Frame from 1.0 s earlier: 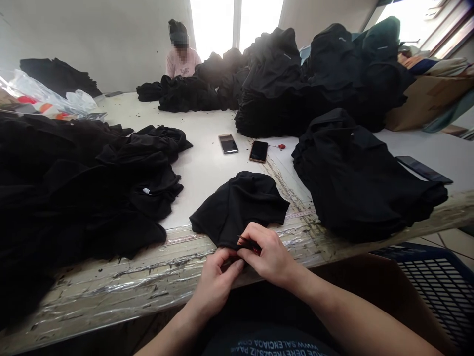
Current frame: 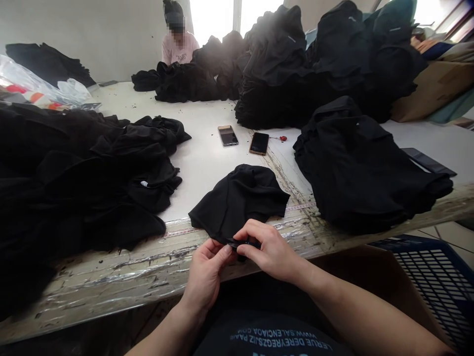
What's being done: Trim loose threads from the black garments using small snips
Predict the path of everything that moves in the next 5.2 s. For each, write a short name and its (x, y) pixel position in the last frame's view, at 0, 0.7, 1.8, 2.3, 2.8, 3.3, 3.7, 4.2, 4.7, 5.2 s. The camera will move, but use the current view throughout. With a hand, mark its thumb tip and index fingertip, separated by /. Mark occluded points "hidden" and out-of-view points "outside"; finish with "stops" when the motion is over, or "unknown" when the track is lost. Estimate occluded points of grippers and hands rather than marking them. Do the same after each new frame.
black garment with white label: (238, 205) (239, 204) (239, 203) (239, 203) (238, 205) (239, 205) (240, 203) (240, 202) (242, 233) (239, 229)
small thread snips: (246, 243) (257, 235) (248, 245) (250, 242) (248, 244) (252, 249) (243, 240) (243, 242) (272, 300) (278, 238)
left hand: (233, 245)/(233, 240) (228, 240)/(227, 232) (232, 244)/(230, 234) (232, 243)/(229, 233) (233, 245)/(230, 234) (225, 238)/(228, 241) (229, 241)/(232, 243) (234, 240)/(241, 245) (188, 205)/(209, 206) (189, 210)/(195, 214)
right hand: (240, 246)/(236, 245) (247, 240)/(243, 237) (242, 249)/(238, 247) (243, 245)/(240, 243) (243, 248)/(240, 248) (246, 253)/(242, 251) (244, 243)/(237, 240) (239, 247)/(233, 238) (282, 308)/(267, 312) (244, 182)/(244, 175)

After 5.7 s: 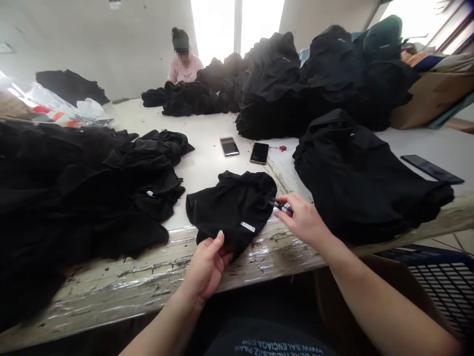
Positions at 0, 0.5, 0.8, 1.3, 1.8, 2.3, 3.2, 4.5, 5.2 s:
black garment with white label: (231, 210) (236, 219) (236, 219) (234, 219) (234, 219) (240, 220) (237, 222) (233, 244) (242, 187)
small thread snips: (282, 208) (263, 262) (264, 264) (259, 262) (260, 267) (273, 251) (270, 243) (256, 257) hidden
left hand: (229, 232)/(234, 234) (244, 253)/(252, 257) (243, 256)/(252, 261) (246, 265)/(252, 270) (247, 263)/(253, 275) (240, 249)/(237, 256) (256, 239)/(254, 251) (180, 244)/(183, 259) (163, 210)/(172, 211)
right hand: (278, 211)/(276, 202) (262, 266)/(255, 260) (266, 261)/(258, 261) (261, 265)/(255, 262) (253, 276)/(251, 261) (259, 258)/(259, 255) (271, 247)/(265, 235) (254, 264)/(248, 259) (309, 157)/(311, 151)

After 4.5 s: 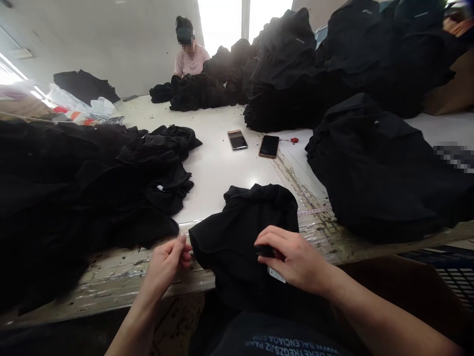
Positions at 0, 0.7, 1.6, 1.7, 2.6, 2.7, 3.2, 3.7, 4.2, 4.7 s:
black garment with white label: (241, 237) (251, 179) (255, 208) (255, 207) (260, 209) stops
small thread snips: (265, 251) hidden (272, 254) (276, 253) (262, 238) (261, 241) (262, 246) stops
left hand: (188, 235)/(192, 250) (170, 202)/(180, 203) (261, 251)/(265, 251) (260, 250)/(264, 248) (243, 240)/(239, 233) (245, 242)/(243, 236) (250, 246)/(250, 238) (252, 246)/(251, 239) (252, 246)/(253, 241) (247, 242)/(247, 237)
right hand: (263, 258)/(257, 253) (326, 146)/(328, 140) (268, 257)/(265, 255) (272, 255)/(269, 255) (259, 242)/(254, 235) (255, 245)/(250, 239) (256, 248)/(250, 243) stops

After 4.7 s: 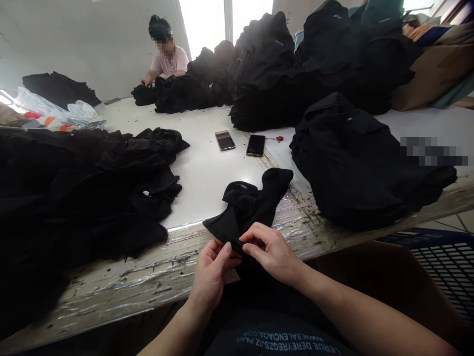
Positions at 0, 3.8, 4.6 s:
black garment with white label: (247, 209) (229, 230) (261, 244)
small thread snips: (253, 244) hidden (329, 208)
left hand: (234, 242)/(234, 237) (90, 231)/(163, 210) (196, 227)/(199, 229)
right hand: (245, 246)/(241, 244) (340, 189)/(328, 194) (310, 211)/(304, 203)

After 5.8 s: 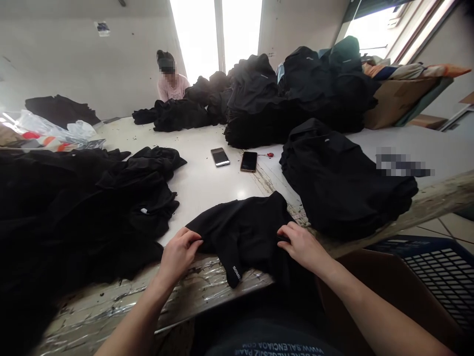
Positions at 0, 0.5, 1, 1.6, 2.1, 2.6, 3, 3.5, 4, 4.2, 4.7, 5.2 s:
black garment with white label: (243, 232) (233, 220) (251, 214) (223, 171) (240, 255) (239, 257) (240, 259) (236, 242) (237, 242) (243, 241) (266, 236) (254, 233)
small thread snips: hidden hidden (408, 147) hidden hidden (265, 215) (263, 217) (298, 294) (288, 289) (300, 281) (331, 260) (278, 201)
left hand: (201, 239)/(202, 241) (165, 184)/(164, 187) (150, 169)/(149, 170) (157, 201)/(159, 201) (201, 219)/(199, 220) (202, 217)/(201, 221) (204, 213)/(210, 214) (182, 263)/(189, 248) (193, 233)/(195, 227) (251, 203)/(253, 202) (269, 205)/(265, 207) (254, 210)/(250, 208)
right hand: (280, 239)/(279, 237) (321, 171)/(314, 170) (350, 150)/(346, 144) (299, 186)/(293, 188) (263, 210)/(261, 211) (265, 214)/(261, 207) (264, 214)/(259, 204) (287, 290)/(283, 265) (300, 283)/(280, 268) (299, 284)/(280, 268) (310, 261)/(306, 245) (276, 206)/(271, 195)

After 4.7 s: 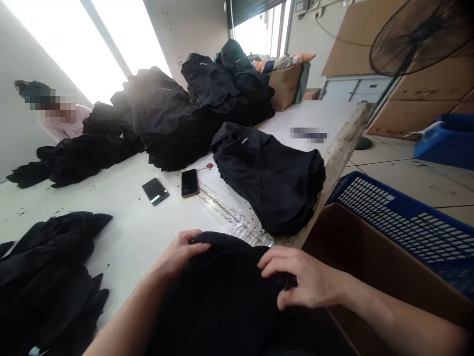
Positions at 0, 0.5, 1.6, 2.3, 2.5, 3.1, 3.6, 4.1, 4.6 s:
black garment with white label: (218, 292) (200, 302) (192, 305) (185, 313) (183, 313) (183, 314) (187, 307) (181, 302) (184, 292)
small thread snips: (287, 282) (221, 230) (192, 255) (182, 259) (181, 258) (180, 258) (197, 236) (198, 244) (197, 245)
left hand: (213, 242)/(211, 244) (193, 265)/(192, 260) (192, 274)/(198, 257) (184, 269)/(187, 258) (185, 270)/(188, 258) (184, 271)/(189, 259) (179, 266)/(183, 259) (188, 269)/(188, 260) (186, 260)/(186, 260)
right hand: (271, 296)/(261, 276) (222, 237)/(212, 227) (199, 249)/(189, 250) (192, 251)/(179, 253) (188, 252)/(177, 255) (190, 252)/(180, 258) (196, 245)/(185, 236) (193, 254)/(187, 253) (193, 250)/(192, 253)

